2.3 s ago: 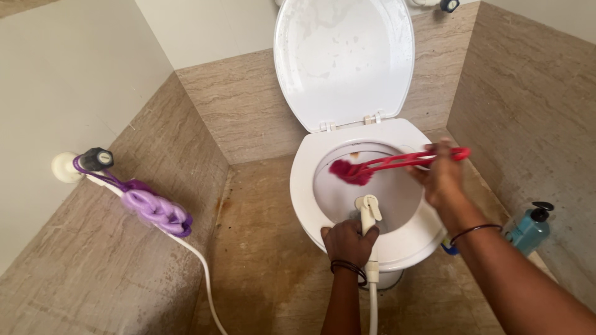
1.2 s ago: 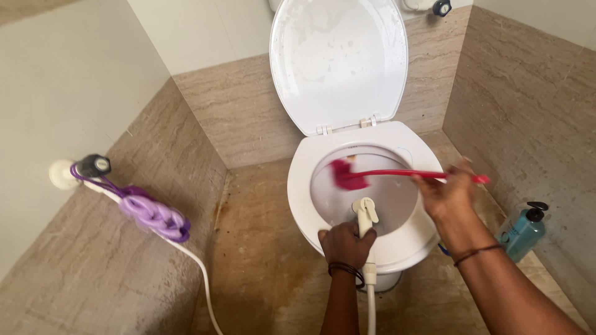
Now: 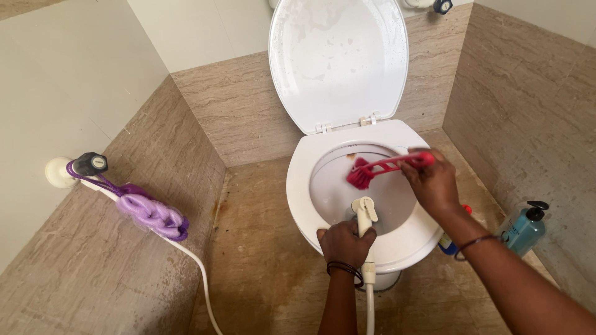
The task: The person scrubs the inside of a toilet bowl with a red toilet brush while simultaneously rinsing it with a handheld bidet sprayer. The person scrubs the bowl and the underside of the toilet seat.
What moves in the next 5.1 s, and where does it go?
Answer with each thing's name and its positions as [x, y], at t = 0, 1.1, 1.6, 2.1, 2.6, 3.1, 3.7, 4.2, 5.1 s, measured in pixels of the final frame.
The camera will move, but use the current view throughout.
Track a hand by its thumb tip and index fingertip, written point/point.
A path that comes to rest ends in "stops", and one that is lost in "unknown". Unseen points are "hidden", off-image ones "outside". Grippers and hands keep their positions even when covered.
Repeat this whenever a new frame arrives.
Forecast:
red toilet brush: [385, 167] [389, 175] [382, 171] [389, 185] [383, 200] [394, 218] [396, 194] [382, 195] [393, 192]
right hand: [402, 164]/[408, 156] [397, 191]/[382, 181] [376, 170]/[365, 165] [402, 206]/[399, 196] [395, 235]/[385, 219] [397, 219]/[399, 222] [414, 225]/[418, 220] [390, 218]/[393, 217] [412, 209]/[414, 209]

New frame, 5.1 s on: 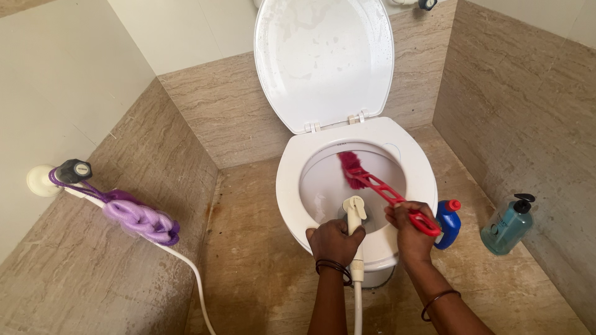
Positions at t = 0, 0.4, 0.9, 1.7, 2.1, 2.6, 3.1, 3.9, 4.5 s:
red toilet brush: [381, 189] [371, 192] [360, 199] [354, 199] [349, 208] [352, 207] [356, 203] [371, 208] [316, 220]
white handheld bidet sprayer: [355, 221] [354, 222] [343, 228] [365, 231] [368, 224] [377, 222] [389, 228] [406, 220] [401, 216]
left hand: [362, 231]/[350, 240] [362, 229]/[348, 239] [343, 220]/[348, 231] [367, 223]/[372, 218] [369, 225]/[365, 217] [364, 211]/[363, 218] [382, 224]/[372, 214] [378, 242]/[371, 233] [289, 261]/[292, 239]
right hand: [399, 205]/[401, 205] [375, 219]/[381, 216] [368, 231]/[366, 216] [369, 231]/[371, 230] [388, 211]/[367, 219] [376, 221]/[375, 209] [386, 232]/[383, 216] [405, 210]/[395, 213] [396, 209]/[392, 221]

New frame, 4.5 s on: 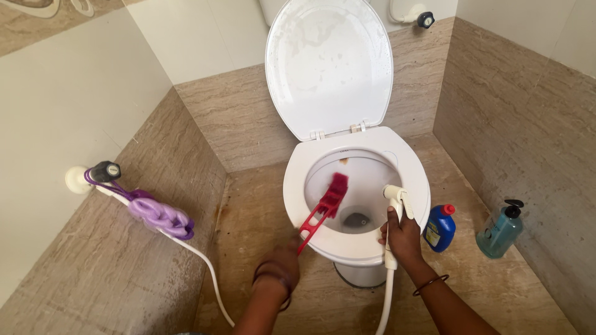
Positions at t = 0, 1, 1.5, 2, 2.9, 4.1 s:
red toilet brush: [315, 220] [372, 185] [344, 195] [339, 184] [360, 186] [313, 181]
left hand: [289, 257]/[292, 237] [349, 222]/[340, 202] [323, 236]/[313, 220] [333, 216]/[321, 203] [345, 221]/[328, 208] [323, 215]/[309, 222]
right hand: [390, 209]/[386, 221] [387, 208]/[388, 208] [384, 208]/[383, 212] [385, 208]/[385, 212] [382, 206]/[383, 207] [375, 206]/[379, 209]

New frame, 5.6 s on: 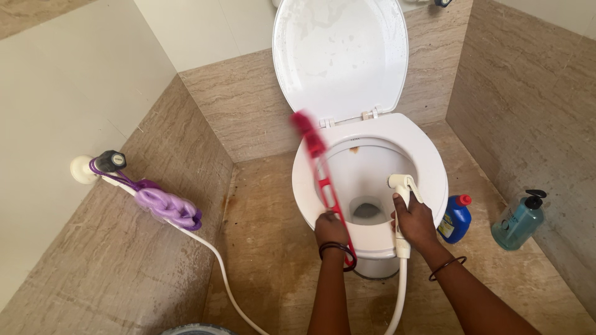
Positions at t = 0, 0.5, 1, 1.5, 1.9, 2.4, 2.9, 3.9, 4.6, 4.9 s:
red toilet brush: [325, 181] [358, 173] [360, 175] [360, 172] [360, 172] [363, 172] [364, 171] [365, 171] [355, 177] [326, 208]
white handheld bidet sprayer: [402, 207] [403, 210] [398, 214] [409, 208] [402, 212] [400, 212] [392, 216] stops
left hand: [329, 208]/[335, 211] [349, 205]/[349, 222] [356, 209]/[349, 225] [370, 224]/[349, 224] [369, 224]/[347, 225] [368, 223]/[347, 224] [362, 222]/[348, 220] [363, 222]/[348, 224] [343, 221]/[328, 208] [306, 222]/[294, 221]
right hand: [394, 195]/[398, 199] [393, 199]/[406, 185] [401, 195]/[389, 206] [440, 184]/[397, 198] [416, 192]/[394, 193] [404, 192]/[389, 203] [380, 210]/[380, 206] [389, 204]/[382, 209] [380, 213]/[380, 213] [382, 210]/[380, 209]

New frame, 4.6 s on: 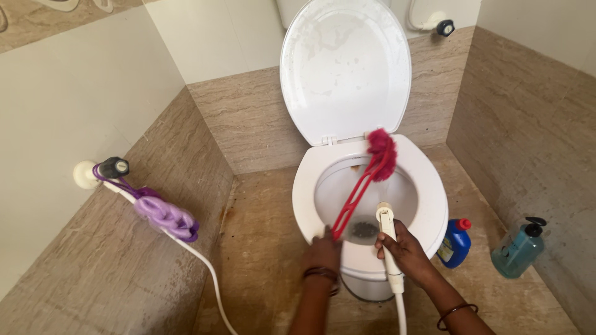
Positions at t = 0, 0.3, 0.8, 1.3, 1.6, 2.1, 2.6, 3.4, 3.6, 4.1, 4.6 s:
red toilet brush: [355, 195] [325, 225] [357, 219] [348, 216] [360, 218] [365, 223] [344, 227] [319, 195] [324, 192] [342, 216] [341, 225]
white handheld bidet sprayer: [388, 238] [389, 238] [387, 237] [389, 237] [386, 236] [409, 223] [405, 228] [396, 227] [393, 230] [390, 227] [388, 226]
left hand: [341, 239]/[327, 226] [304, 239]/[292, 238] [337, 236]/[329, 237] [339, 251]/[321, 231] [350, 263]/[336, 237] [382, 277]/[351, 253] [339, 232]/[344, 221] [302, 159]/[283, 162] [304, 162]/[284, 167] [334, 198]/[317, 198] [298, 224]/[308, 223]
right hand: [379, 233]/[379, 233] [381, 230]/[379, 229] [380, 232]/[378, 231] [381, 230]/[382, 220] [379, 227]/[376, 228] [420, 208]/[396, 205] [416, 205]/[389, 212] [401, 207]/[389, 213] [398, 209]/[387, 208] [386, 214]/[404, 201] [384, 219]/[403, 201]

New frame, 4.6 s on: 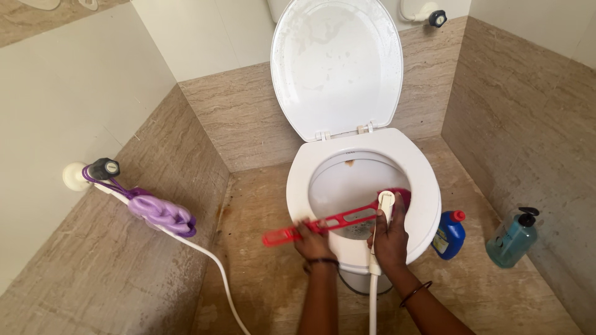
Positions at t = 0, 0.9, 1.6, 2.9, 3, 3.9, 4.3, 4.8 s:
red toilet brush: [337, 221] [353, 225] [352, 223] [346, 221] [348, 221] [348, 215] [350, 201] [352, 202]
white handheld bidet sprayer: [383, 221] [382, 222] [387, 227] [380, 228] [378, 227] [377, 224] [373, 227] [373, 227]
left hand: [294, 220]/[304, 219] [354, 214]/[353, 221] [356, 211]/[350, 223] [313, 222]/[325, 216] [321, 217]/[331, 214] [322, 212]/[333, 211] [342, 208]/[338, 199] [324, 211]/[336, 207]
right hand: [379, 214]/[398, 195] [388, 211]/[384, 208] [402, 210]/[373, 218] [373, 215]/[376, 220] [374, 215]/[377, 218] stops

